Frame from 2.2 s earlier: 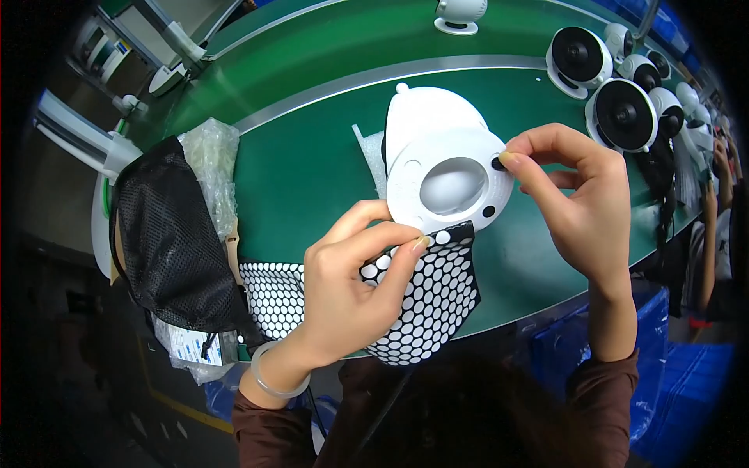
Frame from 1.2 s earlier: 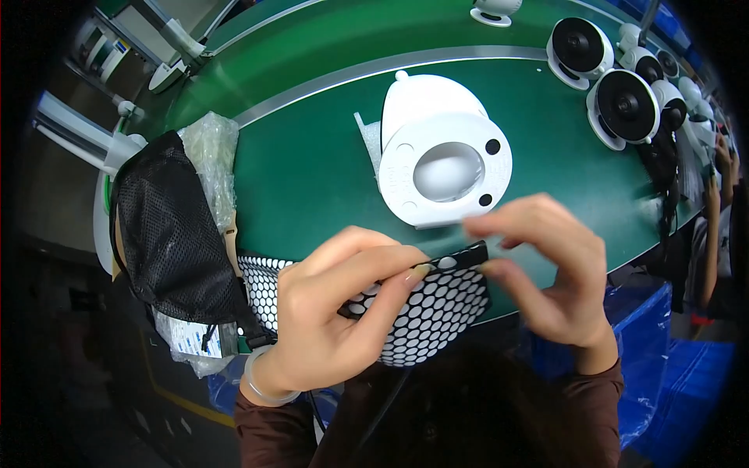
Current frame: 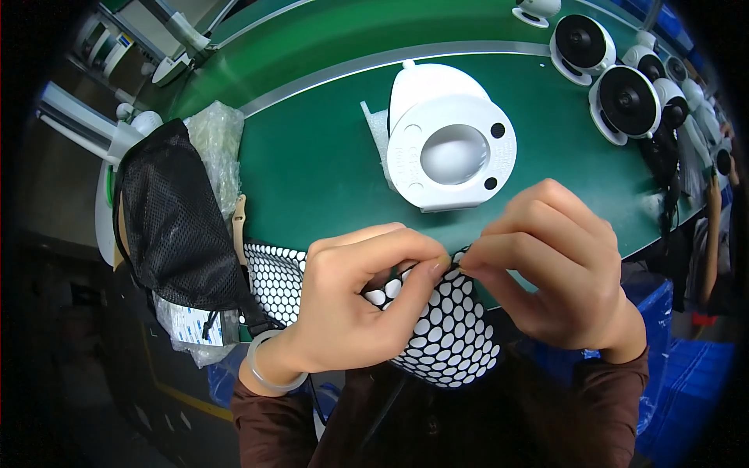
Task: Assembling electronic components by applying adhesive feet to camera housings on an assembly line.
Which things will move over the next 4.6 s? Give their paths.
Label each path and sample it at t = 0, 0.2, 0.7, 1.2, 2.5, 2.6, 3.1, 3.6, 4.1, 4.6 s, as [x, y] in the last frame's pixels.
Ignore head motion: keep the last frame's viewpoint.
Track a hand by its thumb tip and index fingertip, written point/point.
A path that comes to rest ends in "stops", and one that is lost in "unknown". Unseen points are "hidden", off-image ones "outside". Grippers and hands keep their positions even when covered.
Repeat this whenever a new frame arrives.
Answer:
white round camera housing with black face and ring base: [449, 137] [449, 137] [449, 137] [453, 133] [465, 140] stops
sheet of black adhesive feet with 3M backing: [435, 325] [433, 321] [420, 324] [418, 297] [423, 321] [444, 317] [476, 304] [469, 243] [658, 318] [539, 362]
small round black adhesive foot: hidden hidden [437, 260] [434, 195] [440, 195] stops
left hand: [426, 266]/[434, 263] [416, 260]/[422, 256] [409, 265]/[415, 259] [423, 230]/[423, 222] [419, 274]/[427, 256] [434, 302]/[437, 260] [345, 288]/[351, 274] [338, 254]/[292, 172] [483, 358]/[569, 311] [380, 333]/[398, 307]
right hand: [485, 267]/[484, 255] [482, 271]/[484, 256] [467, 265]/[462, 249] [459, 196]/[458, 183] [498, 230]/[502, 207] [493, 282]/[486, 262] [583, 292]/[596, 234] [543, 290]/[552, 265] unknown

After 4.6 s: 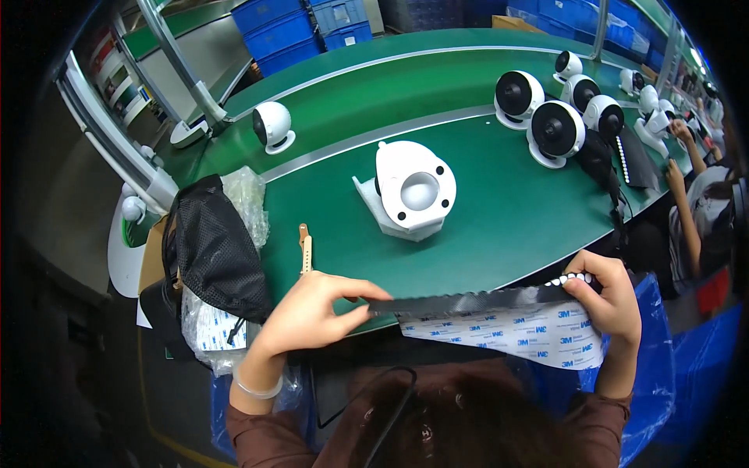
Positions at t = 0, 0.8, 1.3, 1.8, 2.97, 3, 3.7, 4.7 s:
white round camera housing with black face and ring base: [415, 187] [415, 187] [415, 187] [415, 187] [398, 178] [396, 177] [289, 114] [371, 73]
sheet of black adhesive feet with 3M backing: [497, 322] [403, 300] [399, 297] [432, 288] [428, 263] [430, 264] [398, 303] [410, 296]
small round black adhesive foot: hidden hidden [394, 284] [436, 201] [394, 189] [397, 189] hidden hidden
left hand: [374, 313]/[385, 295] [374, 293]/[377, 291] [382, 294]/[382, 290] [394, 257]/[395, 254] [396, 227]/[399, 227] [395, 230]/[397, 230] [340, 290]/[350, 294] [351, 295]/[359, 295]
right hand: [561, 283]/[569, 282] [398, 297]/[401, 283] [407, 284]/[406, 271] [444, 206]/[448, 198] [399, 184]/[394, 147] [400, 186]/[394, 158] [315, 134]/[316, 128] [371, 103]/[388, 61]

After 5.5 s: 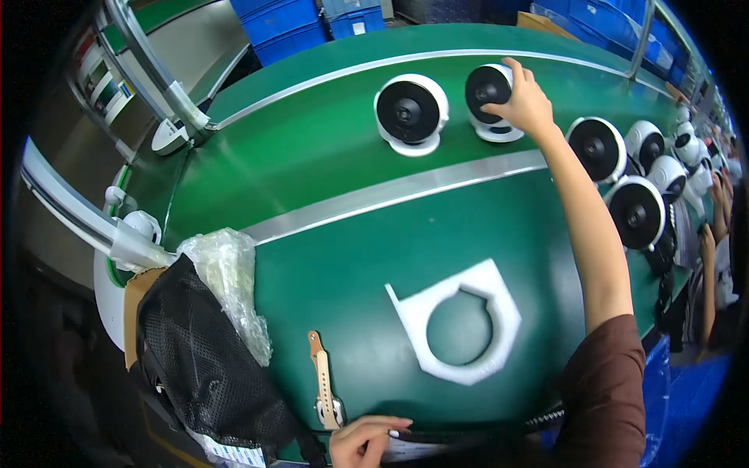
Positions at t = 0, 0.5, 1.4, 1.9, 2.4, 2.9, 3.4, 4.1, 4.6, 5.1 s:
white round camera housing with black face and ring base: [493, 99] [531, 209] [480, 348] [467, 360] [467, 360] [467, 360] [467, 360] [464, 347] stops
sheet of black adhesive feet with 3M backing: [451, 446] [496, 442] [478, 438] [463, 445] [463, 454] [465, 460] [463, 445] [460, 440] [447, 447] [463, 450]
left hand: [385, 431]/[392, 431] [432, 435]/[437, 434] [438, 418]/[443, 413] [412, 430]/[420, 427] [433, 446]/[433, 446] [445, 448]/[443, 454] [430, 425]/[429, 421] [439, 407]/[440, 403] [418, 433]/[422, 428] [444, 433]/[441, 432]
right hand: [490, 108]/[506, 59] [536, 133]/[513, 115] [507, 348]/[459, 266] [498, 410]/[516, 384] [467, 442]/[474, 439] [470, 449]/[477, 453] [490, 446]/[499, 448] [465, 394]/[471, 395] [465, 439]/[470, 427] [469, 433]/[477, 434]

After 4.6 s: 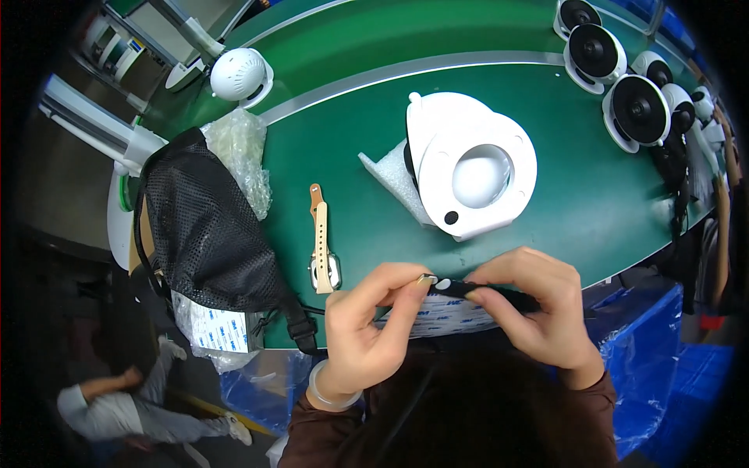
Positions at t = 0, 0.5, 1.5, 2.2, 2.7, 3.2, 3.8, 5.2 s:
sheet of black adhesive feet with 3M backing: [454, 308] [473, 310] [470, 301] [487, 299] [485, 300] [468, 310] [471, 311] [487, 308]
small round black adhesive foot: hidden [469, 287] hidden [515, 202] [513, 206] [515, 198] stops
left hand: [418, 286]/[423, 275] [449, 286]/[445, 279] [436, 273]/[437, 264] [443, 260]/[444, 244] [441, 260]/[441, 244] [435, 289]/[431, 277] [450, 286]/[441, 281] [441, 268]/[444, 256]
right hand: [476, 300]/[480, 276] [480, 289]/[490, 278] [510, 282]/[522, 273] [527, 197]/[528, 194] [521, 201]/[527, 200] [481, 297]/[489, 276] [479, 296]/[492, 286] [552, 251]/[556, 243]

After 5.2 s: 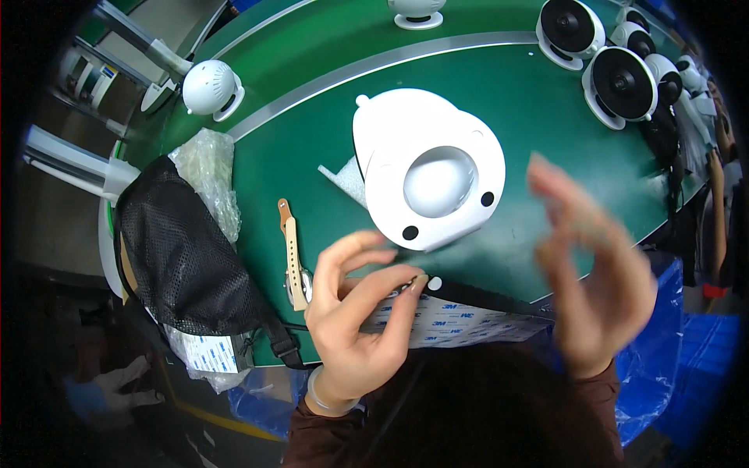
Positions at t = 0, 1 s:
small round black adhesive foot: [543, 248] [479, 139]
left hand: [411, 279]/[411, 268] [397, 280]/[394, 272]
right hand: [526, 259]/[531, 248] [518, 116]/[516, 83]

